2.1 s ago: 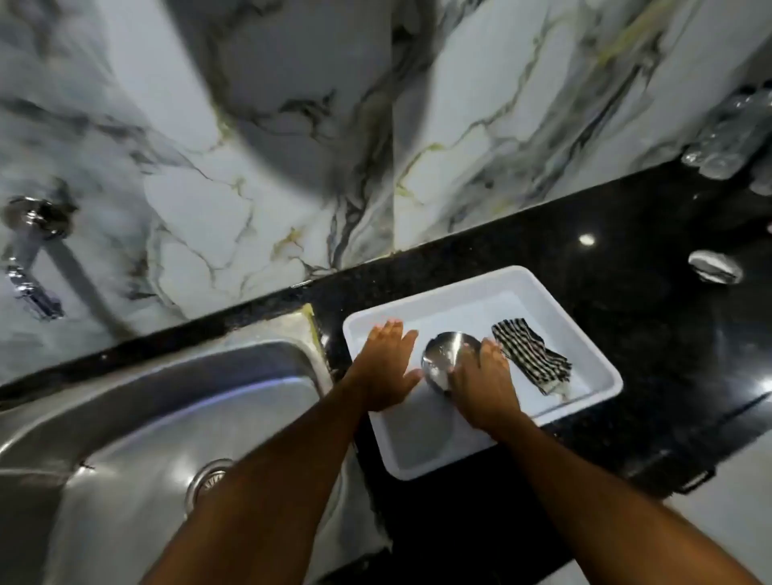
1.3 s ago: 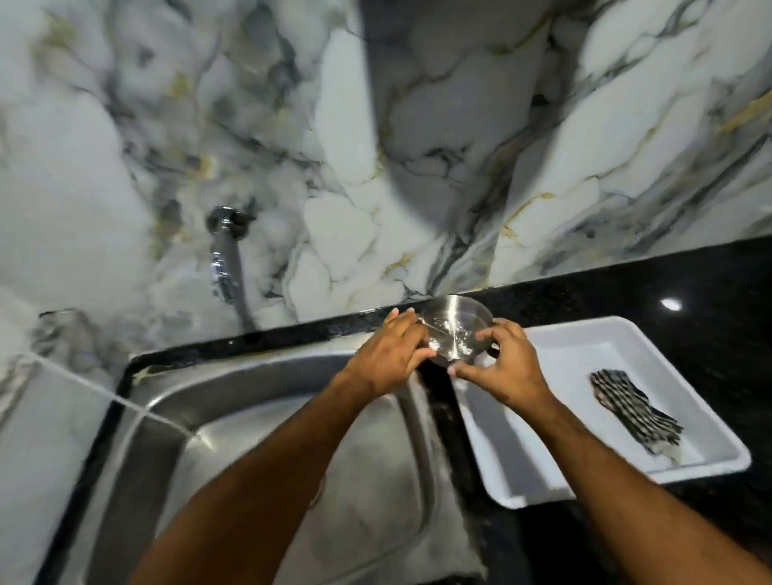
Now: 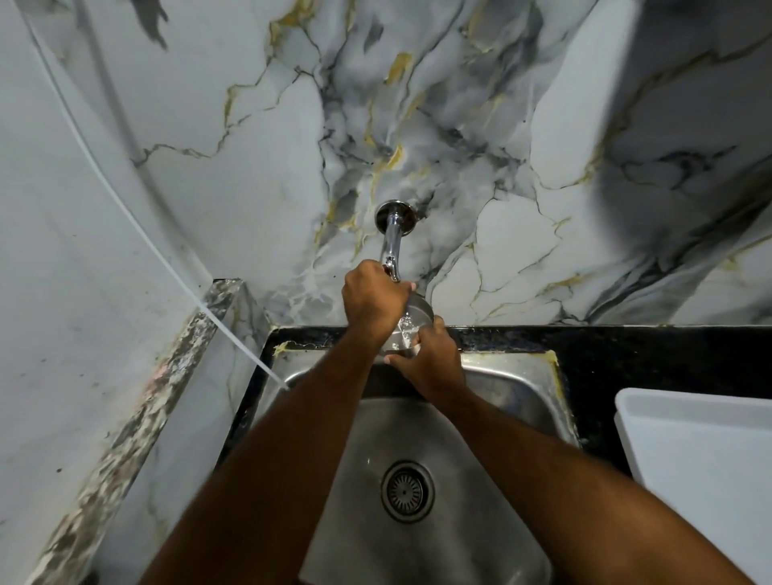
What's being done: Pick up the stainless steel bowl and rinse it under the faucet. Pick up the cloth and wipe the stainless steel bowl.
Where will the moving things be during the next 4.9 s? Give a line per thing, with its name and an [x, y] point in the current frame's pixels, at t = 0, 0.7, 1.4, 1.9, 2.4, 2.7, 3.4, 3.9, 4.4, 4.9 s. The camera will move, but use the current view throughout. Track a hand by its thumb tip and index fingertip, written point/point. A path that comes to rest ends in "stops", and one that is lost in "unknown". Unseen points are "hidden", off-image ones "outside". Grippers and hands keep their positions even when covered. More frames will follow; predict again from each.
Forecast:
stainless steel bowl: [409, 323] [406, 344] [409, 391] [424, 390] [434, 359] [461, 379] [502, 447] [516, 474] [445, 408] [419, 408]
black and white checkered cloth: outside outside outside outside outside outside outside outside [699, 406] [390, 391]
left hand: [414, 282]/[393, 282] [395, 301]/[398, 280] [414, 298]/[387, 292] [420, 285]/[384, 288] [416, 287]/[382, 286] [398, 309]/[391, 327] [480, 428]/[509, 421] [486, 451]/[518, 450] [470, 442]/[441, 362] [387, 380]/[446, 382]
right hand: [384, 360]/[414, 323] [396, 385]/[422, 354] [397, 440]/[429, 417] [411, 435]/[437, 421] [438, 384]/[428, 342] [454, 426]/[475, 393] [640, 464]/[668, 414] outside [722, 438]/[710, 399] [428, 434]/[395, 395]

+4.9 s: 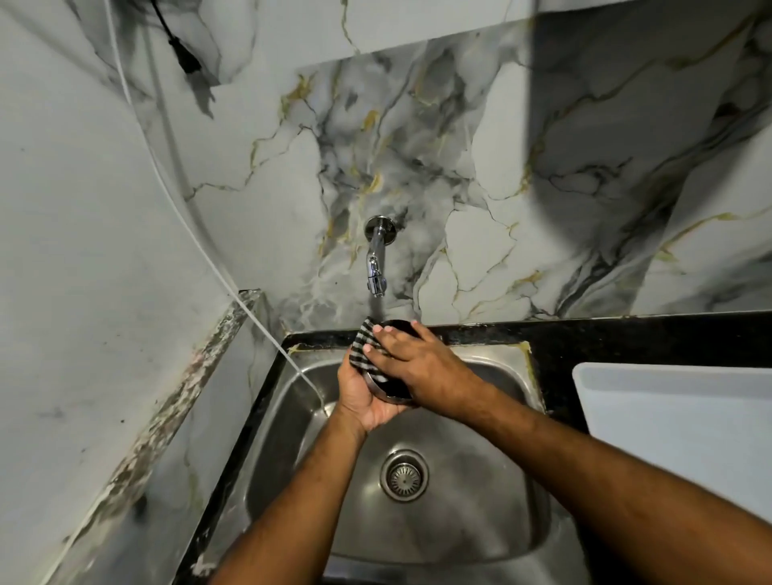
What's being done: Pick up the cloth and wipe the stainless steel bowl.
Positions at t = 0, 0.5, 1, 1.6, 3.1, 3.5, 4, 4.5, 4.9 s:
stainless steel bowl: [392, 362] [381, 341] [381, 328] [374, 334] [382, 326] [362, 319] [401, 377] [415, 344] [395, 318]
black and white checkered cloth: [369, 350] [373, 330] [388, 358] [390, 347] [407, 333] [415, 372] [442, 344] [451, 336] [437, 348]
left hand: [367, 341]/[412, 342] [364, 321]/[400, 318] [384, 306]/[406, 305] [358, 304]/[398, 314] [360, 295]/[401, 308] [328, 293]/[373, 297] [390, 336]/[384, 359] [387, 331]/[400, 337] [359, 314]/[378, 318]
right hand: [397, 378]/[370, 348] [399, 368]/[366, 319] [368, 325]/[359, 316] [416, 358]/[390, 351] [413, 355]/[403, 345] [408, 353]/[393, 327] [431, 329]/[417, 310] [446, 310]/[444, 290] [440, 315]/[440, 294]

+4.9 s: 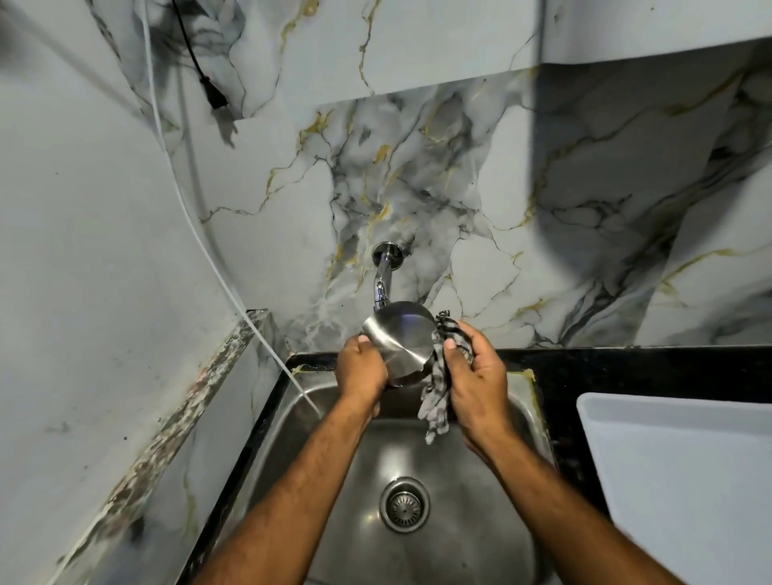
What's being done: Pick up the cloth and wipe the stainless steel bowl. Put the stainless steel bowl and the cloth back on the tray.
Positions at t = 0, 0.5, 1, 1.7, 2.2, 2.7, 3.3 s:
stainless steel bowl: [401, 343] [396, 332] [417, 361] [554, 401] [708, 464] [697, 462] [691, 481]
black and white checkered cloth: [442, 374] [428, 382] [447, 391] [665, 451] outside outside outside
left hand: [365, 338]/[384, 342] [375, 346]/[387, 343] [387, 389]/[394, 381] [520, 417]/[536, 421] [680, 464]/[682, 481] [659, 467]/[670, 474] [667, 492]/[656, 483]
right hand: [445, 341]/[446, 320] [432, 356]/[440, 325] [458, 336]/[448, 333] [652, 435]/[666, 406] outside [743, 447]/[733, 461] [740, 505]/[734, 501]

